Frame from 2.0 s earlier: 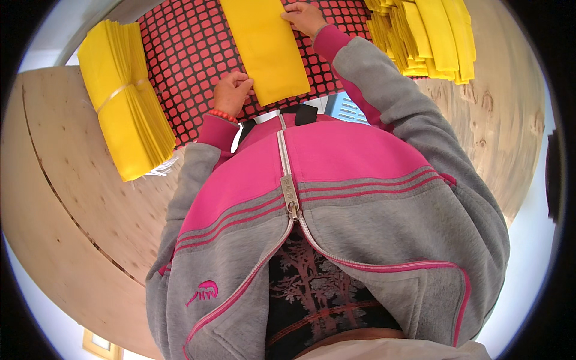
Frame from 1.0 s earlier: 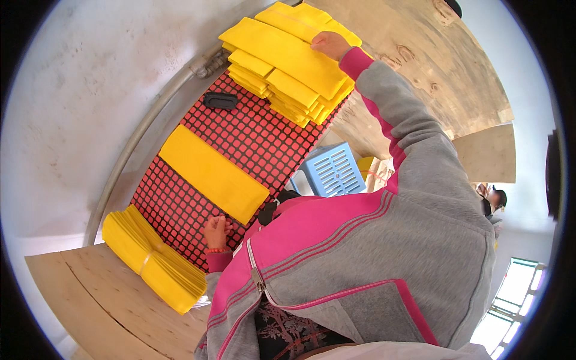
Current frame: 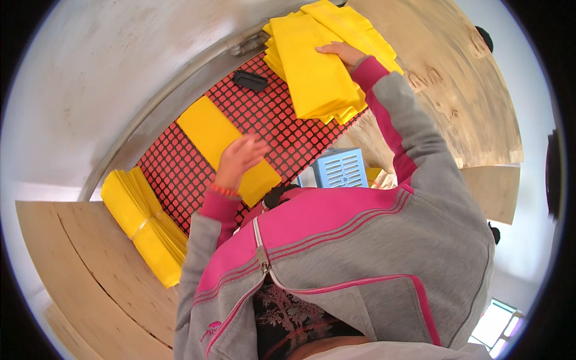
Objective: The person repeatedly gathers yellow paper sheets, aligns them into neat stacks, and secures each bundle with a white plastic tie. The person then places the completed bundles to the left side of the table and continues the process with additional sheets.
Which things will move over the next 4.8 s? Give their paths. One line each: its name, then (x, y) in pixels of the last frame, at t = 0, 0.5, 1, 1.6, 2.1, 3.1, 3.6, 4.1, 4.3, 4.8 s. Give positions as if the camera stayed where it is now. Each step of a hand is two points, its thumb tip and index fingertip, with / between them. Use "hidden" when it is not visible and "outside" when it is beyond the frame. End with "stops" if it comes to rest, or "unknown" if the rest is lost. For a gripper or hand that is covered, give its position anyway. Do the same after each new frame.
folded yellow paper sheet: (311, 65) (232, 128) (223, 151) (226, 149) (227, 151) (233, 154) (234, 153) (230, 152) stops
left hand: (246, 142)/(254, 140) (249, 162)/(248, 152) (242, 175)/(245, 169) (241, 178)/(244, 172) (240, 181)/(243, 175) (232, 192)/(235, 190) (238, 192)/(237, 190) (240, 192)/(238, 191) (240, 193)/(235, 193) (233, 190)/(234, 196)
right hand: (317, 49)/(310, 52) (242, 104)/(236, 102) (221, 126)/(217, 124) (226, 123)/(224, 123) (226, 126)/(224, 125) (227, 125)/(224, 125) (227, 124)/(226, 124) (231, 116)/(233, 109) (246, 125)/(246, 120) (370, 40)/(373, 38)

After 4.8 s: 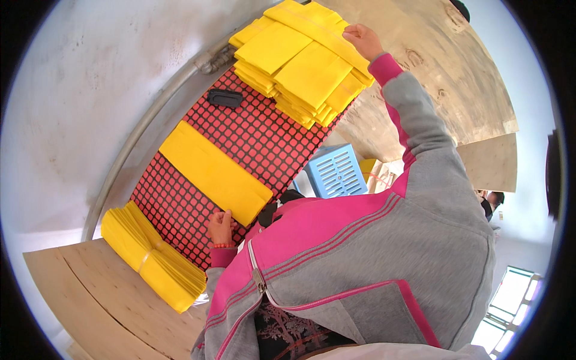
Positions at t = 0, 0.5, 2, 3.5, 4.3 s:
yellow paper sheet with pink stripe: (321, 37) (321, 36) (232, 162) (222, 168) (225, 169)
left hand: (227, 210)/(229, 216) (224, 212)/(227, 215) (248, 201)/(248, 190) (251, 215)/(262, 215) (250, 215)/(268, 219)
right hand: (341, 34)/(344, 31) (334, 36)/(344, 28) (220, 124)/(215, 125) (197, 139)/(196, 138) (197, 141)/(195, 142)

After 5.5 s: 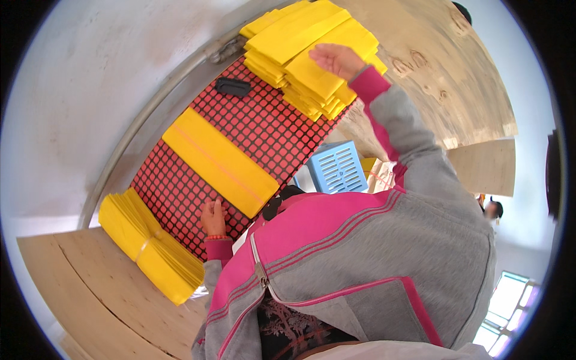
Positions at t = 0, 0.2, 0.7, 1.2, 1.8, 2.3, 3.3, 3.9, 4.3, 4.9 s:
folded yellow paper sheet: (327, 65) (327, 65) (333, 58) (340, 61) (233, 139) (225, 152) (228, 158) (214, 159) stops
left hand: (217, 200)/(220, 203) (215, 201)/(218, 204) (215, 201)/(218, 204) (210, 203)/(214, 204) (245, 179)/(253, 168) (238, 188)/(245, 179) (249, 205)/(255, 203) (239, 211)/(243, 218) (246, 200)/(235, 185) (254, 198)/(243, 181)
right hand: (322, 46)/(316, 47) (368, 42)/(366, 44) (360, 49)/(359, 53) (359, 43)/(355, 40) (232, 112)/(224, 111) (212, 137)/(208, 137) (216, 137)/(214, 137) (237, 136)/(238, 129) (320, 38)/(316, 40) (318, 20)/(319, 25)

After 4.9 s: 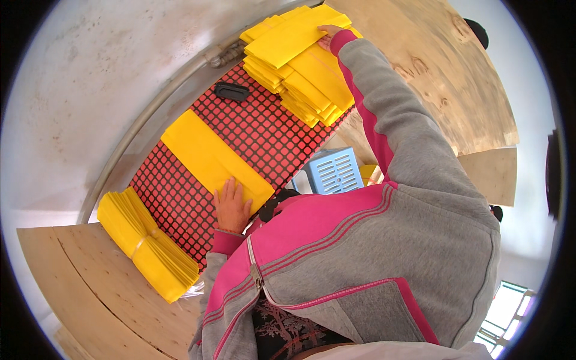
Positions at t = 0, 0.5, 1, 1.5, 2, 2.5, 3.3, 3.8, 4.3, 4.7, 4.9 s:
folded yellow paper sheet: (295, 35) (293, 37) (226, 134) (221, 159) (221, 161) (221, 159) (223, 157) (221, 161) (214, 160) stops
yellow paper sheet with pink stripe: (321, 72) (321, 72) (321, 72) (321, 72) (321, 72) (321, 72) (321, 72) (321, 72) (321, 72) (321, 72) (302, 58)
left hand: (249, 201)/(239, 184) (247, 200)/(238, 184) (220, 181)/(237, 167) (234, 196)/(240, 186) (239, 195)/(244, 187) (238, 197)/(246, 193) (252, 205)/(264, 211) (241, 218)/(241, 223) (252, 196)/(239, 176) stops
right hand: (318, 25)/(320, 30) (314, 21)/(315, 22) (230, 101)/(221, 102) (214, 139)/(208, 137) (216, 137)/(213, 137) (216, 136)/(213, 135) (219, 132)/(218, 132) (219, 136)/(222, 130) (254, 121)/(254, 110) (324, 56)/(330, 49) (320, 57)/(329, 48)

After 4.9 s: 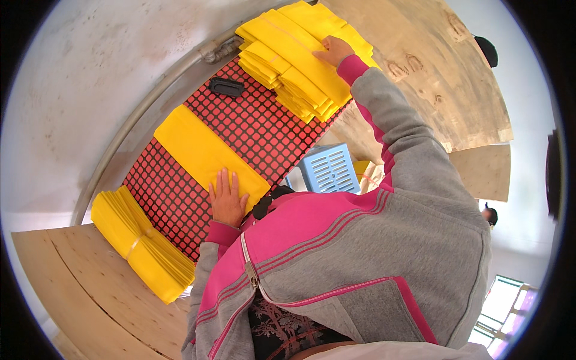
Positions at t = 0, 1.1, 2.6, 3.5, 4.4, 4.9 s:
yellow paper sheet with pink stripe: (298, 54) (258, 96) (215, 157) (221, 158) (205, 160) (205, 160)
folded yellow paper sheet: (324, 26) (324, 26) (324, 26) (324, 26) (324, 26) (335, 38)
left hand: (246, 195)/(234, 174) (244, 174)/(239, 159) (229, 191)/(236, 188) (237, 210)/(240, 212) (231, 210)/(235, 218) (229, 211)/(234, 219)
right hand: (316, 54)/(324, 45) (270, 82)/(266, 76) (222, 153)/(221, 144) (223, 153)/(223, 146) (345, 37)/(351, 33) (344, 42)/(355, 33)

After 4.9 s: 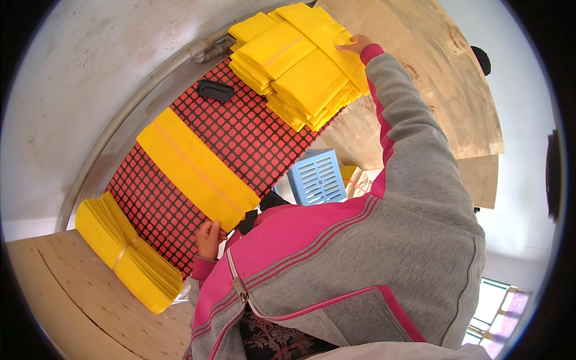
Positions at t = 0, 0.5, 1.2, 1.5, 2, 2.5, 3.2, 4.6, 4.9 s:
folded yellow paper sheet: (330, 43) (332, 52) (209, 144) (196, 168) (198, 169) (209, 168) (208, 174) (197, 168) (197, 168)
left hand: (216, 221)/(220, 229) (211, 222)/(216, 229) (236, 205)/(240, 196) (224, 211)/(230, 203) (220, 209)/(226, 206) (219, 230)/(223, 229) (225, 228)/(226, 222) (205, 228)/(208, 231) (205, 229)/(208, 231)
right hand: (339, 48)/(351, 38) (339, 47)/(340, 45) (226, 143)/(221, 127) (204, 167)/(200, 154) (207, 164)/(205, 154) (212, 157)/(213, 153) (210, 159)/(212, 153) (351, 79)/(349, 81) (347, 69)/(346, 72)

